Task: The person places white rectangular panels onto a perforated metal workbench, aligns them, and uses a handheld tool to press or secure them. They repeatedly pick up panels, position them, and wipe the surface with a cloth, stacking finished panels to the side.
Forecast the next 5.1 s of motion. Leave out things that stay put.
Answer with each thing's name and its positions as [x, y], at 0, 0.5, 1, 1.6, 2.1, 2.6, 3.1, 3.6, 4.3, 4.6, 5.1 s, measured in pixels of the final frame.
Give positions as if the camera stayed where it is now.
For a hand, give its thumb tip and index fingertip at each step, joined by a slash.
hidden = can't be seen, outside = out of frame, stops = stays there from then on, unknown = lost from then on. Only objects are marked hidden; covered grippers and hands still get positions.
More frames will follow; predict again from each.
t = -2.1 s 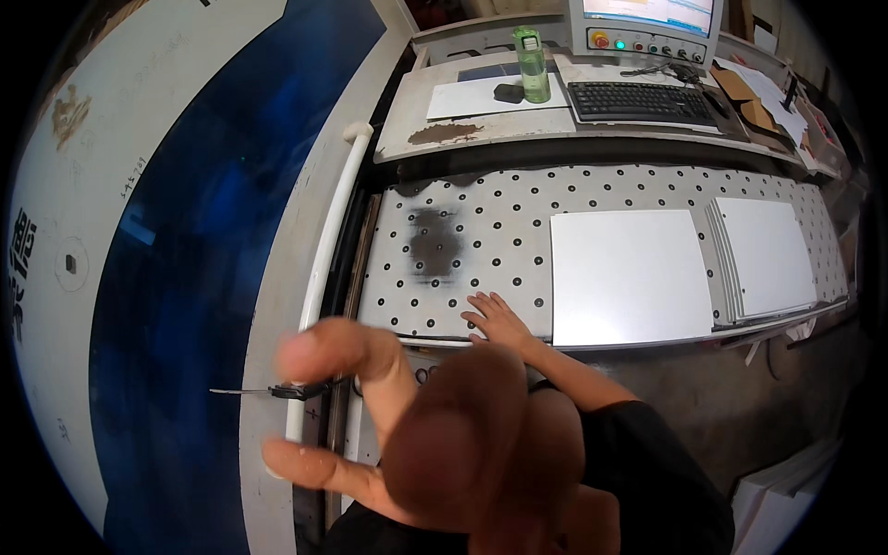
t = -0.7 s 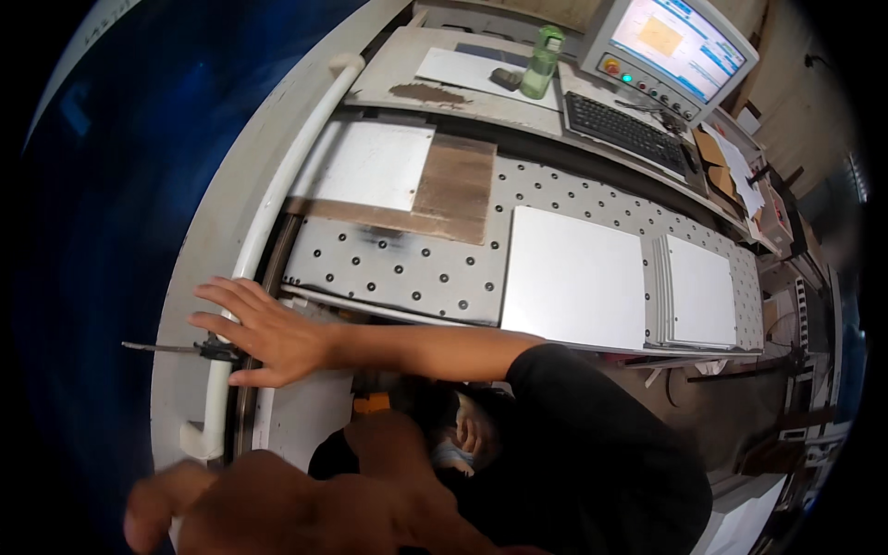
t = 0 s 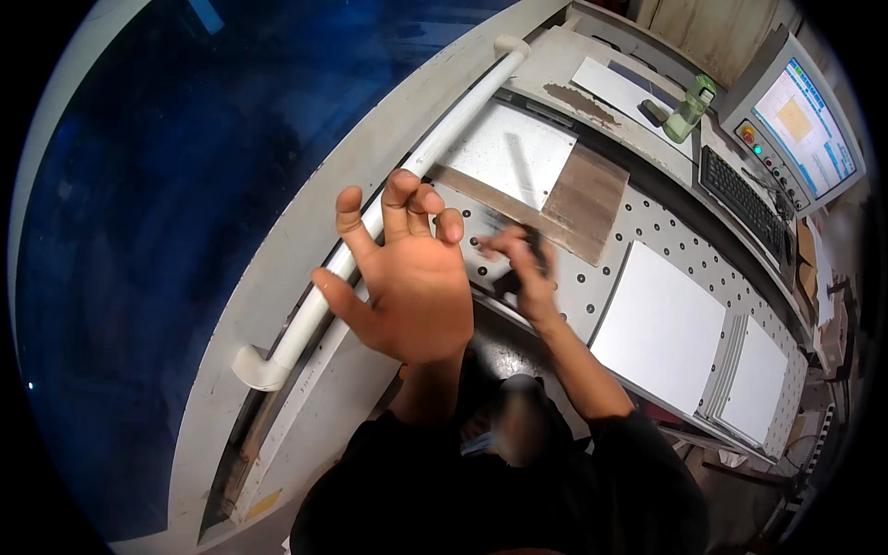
black air blow gun with coiled hose: [527, 247] [615, 369] [664, 365] [649, 353] [609, 363] [583, 373] [607, 326] [571, 296] [420, 212] [453, 216] [340, 277]
white panel with drilled holes: [511, 153] [511, 153] [511, 153] [511, 153] [503, 156] [512, 228] [512, 229] [521, 227] [510, 226] [519, 227] [509, 227]
left hand: [309, 283]/[348, 187] [531, 190]/[529, 213] [563, 192]/[548, 193] [555, 193]/[559, 202] [502, 195]/[495, 172] [511, 282]/[506, 254] [516, 293]/[511, 264] [558, 341]/[554, 291] [420, 203]/[427, 218] [452, 210]/[452, 234] [357, 298]/[348, 293]
right hand: [512, 249]/[494, 249] [591, 368]/[589, 376] [647, 360]/[641, 372] [639, 343]/[629, 353] [593, 358]/[586, 375] [573, 373]/[576, 390] [596, 323]/[595, 341] [557, 291]/[558, 294] [526, 296]/[541, 269] [535, 293]/[542, 270] [545, 289]/[546, 274]

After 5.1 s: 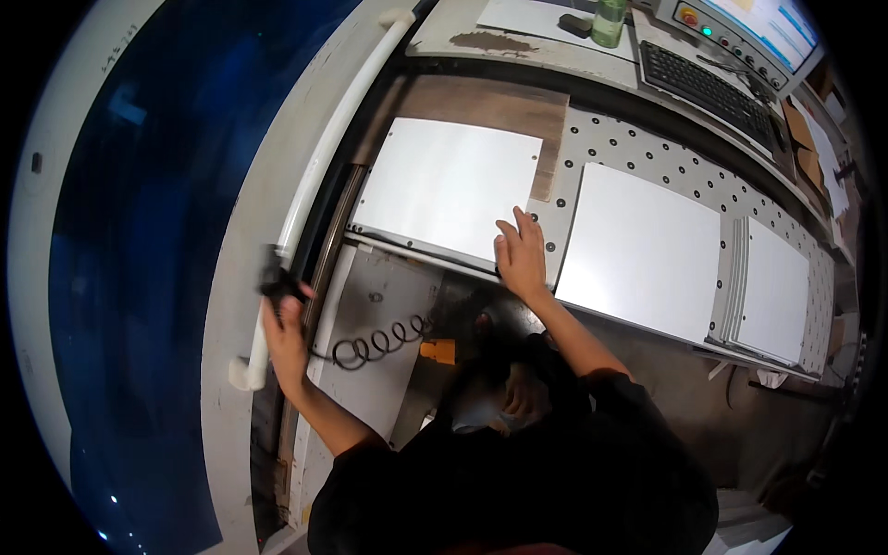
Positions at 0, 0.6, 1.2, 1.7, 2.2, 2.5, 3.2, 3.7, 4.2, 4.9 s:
black air blow gun with coiled hose: [279, 282] [263, 338] stops
white panel with drilled holes: [448, 187] [453, 185] [456, 181] [601, 229] [752, 292] [768, 297] [764, 291] [758, 292] [775, 290] [775, 290]
left hand: [292, 295]/[294, 293] [351, 279]/[315, 257] [378, 201]/[361, 188] [488, 198]/[485, 212] [696, 299]/[696, 276] [731, 317]/[721, 277] [727, 335]/[714, 295] [721, 337]/[711, 297] [650, 265]/[650, 219] [439, 170]/[407, 150]
right hand: [502, 239]/[502, 223] [502, 245]/[515, 220] [492, 256]/[519, 231] [664, 333]/[663, 310] [753, 349]/[760, 356] [764, 339]/[774, 359] [795, 326]/[798, 335] [791, 331]/[787, 339] [718, 309]/[729, 296] [684, 293]/[705, 285]

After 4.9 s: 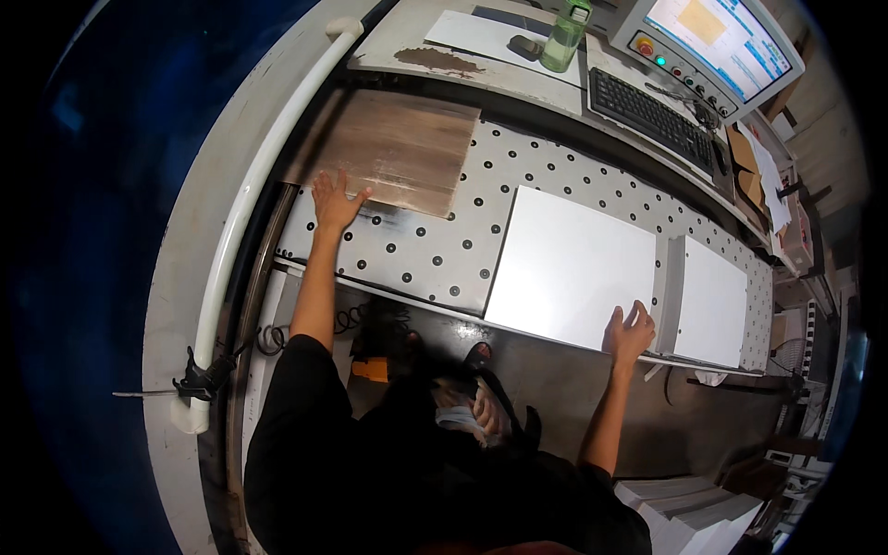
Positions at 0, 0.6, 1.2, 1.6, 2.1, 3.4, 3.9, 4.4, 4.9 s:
plain white panel: [576, 268] [494, 227] [358, 144] [347, 128] [339, 123] stops
left hand: [372, 190]/[340, 168] [342, 183]/[318, 163] [399, 196]/[380, 163] [388, 166]/[366, 138] [358, 161]/[340, 135] [328, 171]/[296, 168] [327, 173]/[296, 172] [331, 173]/[298, 172] [339, 169]/[305, 168]
right hand: [619, 310]/[640, 302] [555, 271]/[579, 263] [436, 264]/[440, 242] [438, 263]/[440, 244] [438, 264]/[441, 246] [380, 205]/[385, 170] [336, 200]/[339, 165] [342, 195]/[344, 165] [348, 188]/[349, 163]

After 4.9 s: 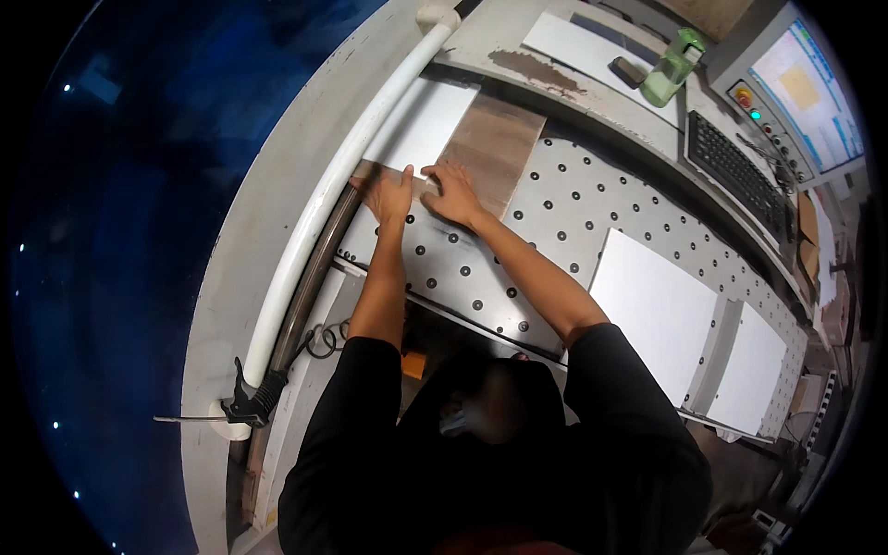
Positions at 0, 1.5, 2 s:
plain white panel: [420, 125] [407, 157] [407, 157]
left hand: [413, 168]/[376, 161] [447, 233]/[422, 211] [441, 241]/[422, 213]
right hand: [424, 194]/[427, 167] outside/[330, 538] [451, 324]/[442, 300]

